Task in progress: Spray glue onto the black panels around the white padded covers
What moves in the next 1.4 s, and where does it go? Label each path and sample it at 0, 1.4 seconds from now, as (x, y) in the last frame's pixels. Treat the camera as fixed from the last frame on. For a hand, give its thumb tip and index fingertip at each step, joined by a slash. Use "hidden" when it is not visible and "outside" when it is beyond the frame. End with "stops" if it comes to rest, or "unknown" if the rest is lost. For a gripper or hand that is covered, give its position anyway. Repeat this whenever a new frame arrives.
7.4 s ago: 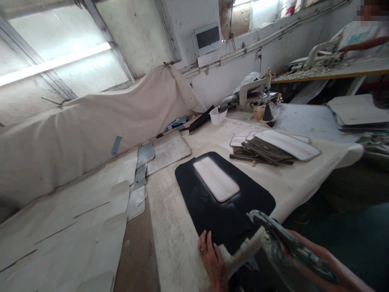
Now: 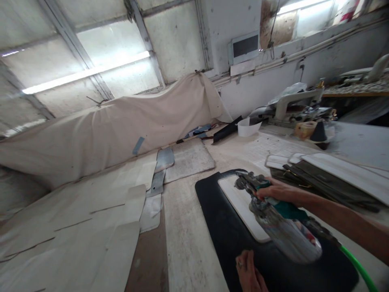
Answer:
metal glue spray gun with green hose: (269, 204) outside
left hand: (252, 270)/(252, 253) (258, 278)/(256, 254)
right hand: (259, 196)/(258, 196) outside

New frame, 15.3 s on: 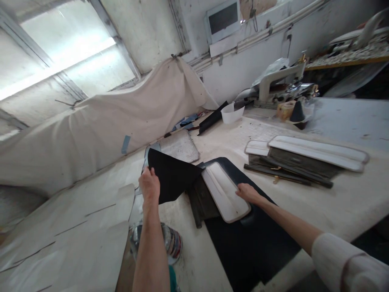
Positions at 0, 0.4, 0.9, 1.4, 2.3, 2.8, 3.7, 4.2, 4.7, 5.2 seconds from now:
black panel half with cutout: (171, 175) (174, 176) (174, 178) (169, 182) (198, 213) (200, 214) (204, 220) (204, 218) (203, 215) (204, 223)
left hand: (152, 169)/(153, 169) (152, 170)/(155, 170) (151, 174)/(153, 173) (143, 182)/(147, 179) (207, 225)/(193, 211) (206, 224)/(195, 209) (187, 208)/(181, 205) (187, 203)/(184, 199) (189, 199)/(180, 192) (230, 211)/(219, 192)
right hand: (235, 192)/(239, 192) (239, 195)/(238, 192) (226, 200)/(220, 195) (219, 194)/(217, 193) (215, 202)/(211, 189) (214, 202)/(209, 190) (215, 200)/(216, 193) (216, 200)/(213, 196) (220, 205)/(215, 198) (259, 195)/(258, 186)

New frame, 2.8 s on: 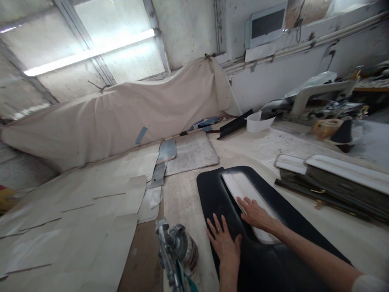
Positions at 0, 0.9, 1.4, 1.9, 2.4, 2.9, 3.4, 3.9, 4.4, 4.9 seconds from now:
black panel half with cutout: (224, 223) (226, 231) (226, 228) (229, 225) (230, 235) stops
black panel half with cutout: (295, 221) (295, 221) (295, 221) (295, 221) (295, 221) (317, 243) (315, 239) (321, 244) (324, 240) (324, 240)
left hand: (236, 237)/(223, 217) (212, 213)/(203, 208) (211, 208)/(206, 202) (217, 204)/(207, 193) (269, 230)/(252, 203) (273, 228)/(253, 203) (273, 228)/(254, 203) outside outside/(261, 280) outside/(255, 265)
right hand: (245, 213)/(238, 199) (248, 212)/(247, 203) (249, 211)/(244, 206) (255, 219)/(247, 209) (307, 217)/(304, 206) (309, 222)/(314, 222) (309, 224)/(316, 222) (317, 229)/(320, 230) (298, 234)/(289, 214) (261, 239)/(254, 227)

